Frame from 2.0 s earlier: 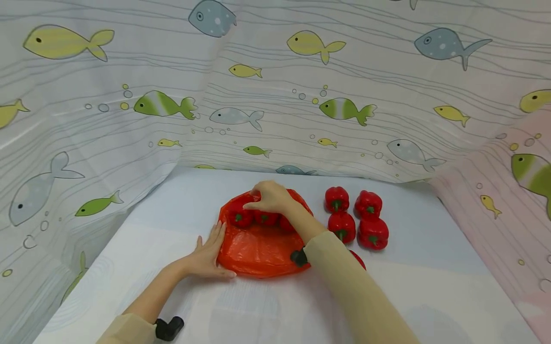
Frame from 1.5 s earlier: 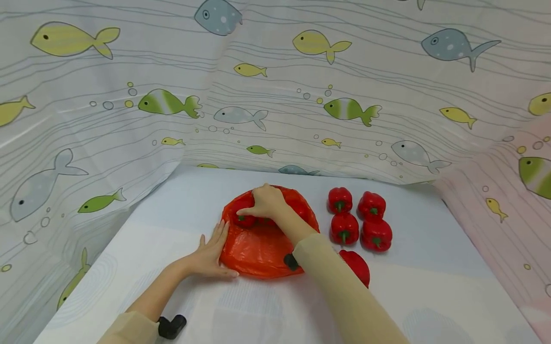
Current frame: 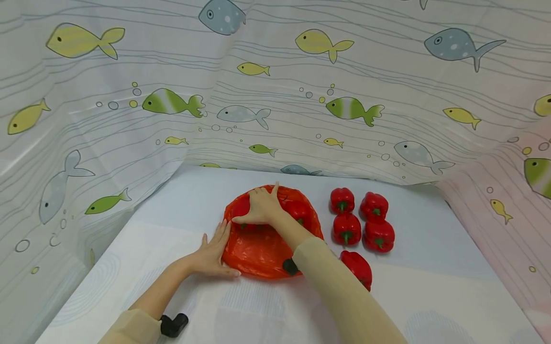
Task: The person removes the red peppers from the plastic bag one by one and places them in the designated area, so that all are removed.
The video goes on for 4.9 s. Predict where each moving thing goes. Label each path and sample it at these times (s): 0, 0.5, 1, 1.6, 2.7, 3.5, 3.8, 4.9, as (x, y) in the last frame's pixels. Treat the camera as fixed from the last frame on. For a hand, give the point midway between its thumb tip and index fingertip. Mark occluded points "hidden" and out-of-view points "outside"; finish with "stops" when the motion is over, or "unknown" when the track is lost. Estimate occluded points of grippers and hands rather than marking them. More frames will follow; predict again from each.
red bell pepper: (244, 210) (244, 203) (266, 201) (283, 204) (312, 206) (340, 211) (349, 214) (393, 229)
right hand: (236, 206) (235, 202) (256, 201) (274, 203) (304, 205) (333, 211) (343, 213) (386, 227)

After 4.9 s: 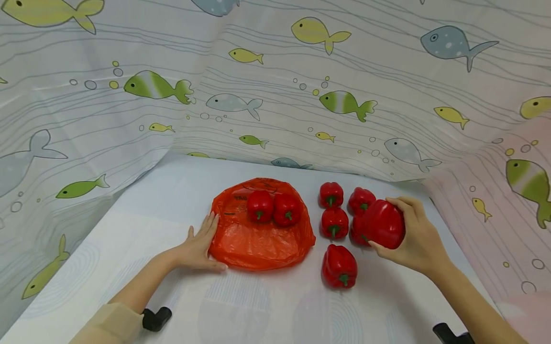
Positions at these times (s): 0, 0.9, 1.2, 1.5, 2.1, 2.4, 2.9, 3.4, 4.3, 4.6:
red bell pepper: (382, 225) (386, 261) (380, 267) (376, 268) (373, 267) (380, 277) stops
right hand: (375, 222) (374, 264) (366, 268) (363, 269) (365, 266) (364, 260) (336, 248) (306, 240) (275, 229) (267, 216)

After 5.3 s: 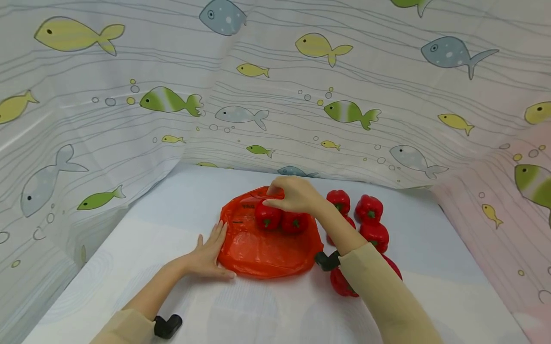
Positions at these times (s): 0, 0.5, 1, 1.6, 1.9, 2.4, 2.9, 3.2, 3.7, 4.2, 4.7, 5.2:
red bell pepper: (268, 215) (268, 215) (268, 215) (265, 212) (263, 210) (258, 206) (257, 202) (262, 201) (273, 203) (293, 202) (315, 199) (337, 199)
right hand: (261, 201) (252, 200) (249, 210) (250, 212) (248, 212) (244, 207) (245, 202) (250, 201) (261, 204) (280, 202) (303, 198) (326, 198)

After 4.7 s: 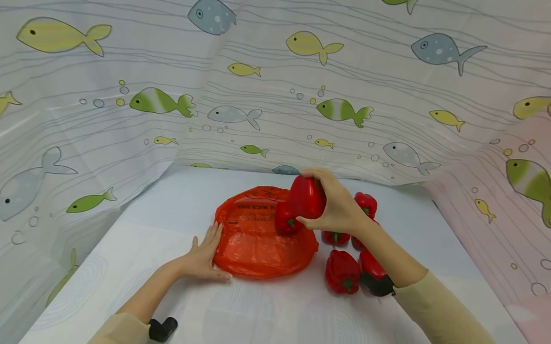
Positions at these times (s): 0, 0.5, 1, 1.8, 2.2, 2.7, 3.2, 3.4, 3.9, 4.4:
red bell pepper: (307, 198) (329, 197) (355, 197) (389, 198) (396, 203) (399, 221) (393, 226) (393, 226) (392, 226) (398, 228)
right hand: (296, 197) (318, 197) (345, 196) (382, 196) (389, 202) (392, 220) (384, 226) (384, 227) (384, 227) (389, 221)

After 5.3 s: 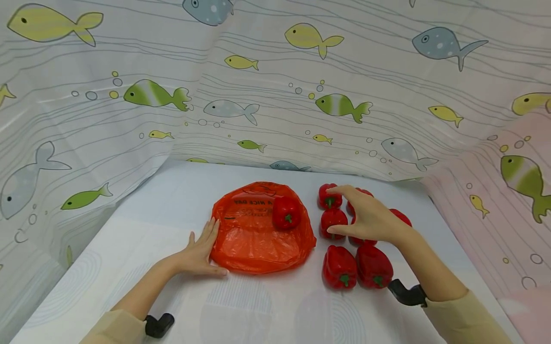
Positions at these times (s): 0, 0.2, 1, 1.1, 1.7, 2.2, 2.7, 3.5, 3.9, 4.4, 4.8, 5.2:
red bell pepper: (287, 213) (287, 213) (287, 213) (287, 213) (287, 213) (287, 213) (287, 213) (286, 219) (281, 214) (267, 201) (283, 202) (298, 202)
right hand: (324, 213) (318, 215) (280, 215) (275, 215) (257, 215) (252, 202) (260, 201) (263, 220) (259, 215) (253, 202) (269, 202) (285, 203)

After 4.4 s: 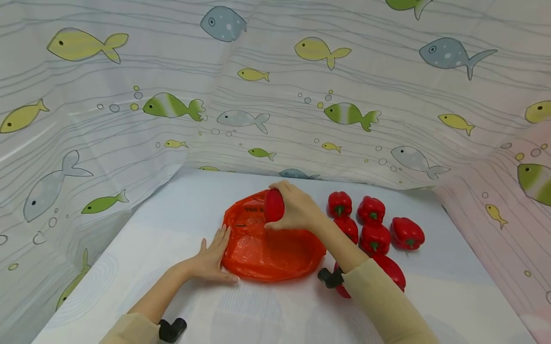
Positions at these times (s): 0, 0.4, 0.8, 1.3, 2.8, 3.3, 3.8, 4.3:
red bell pepper: (276, 206) (291, 207) (306, 206) (339, 209) (422, 260) (415, 271) stops
right hand: (263, 207) (278, 208) (294, 208) (327, 209) (410, 263) (403, 276) stops

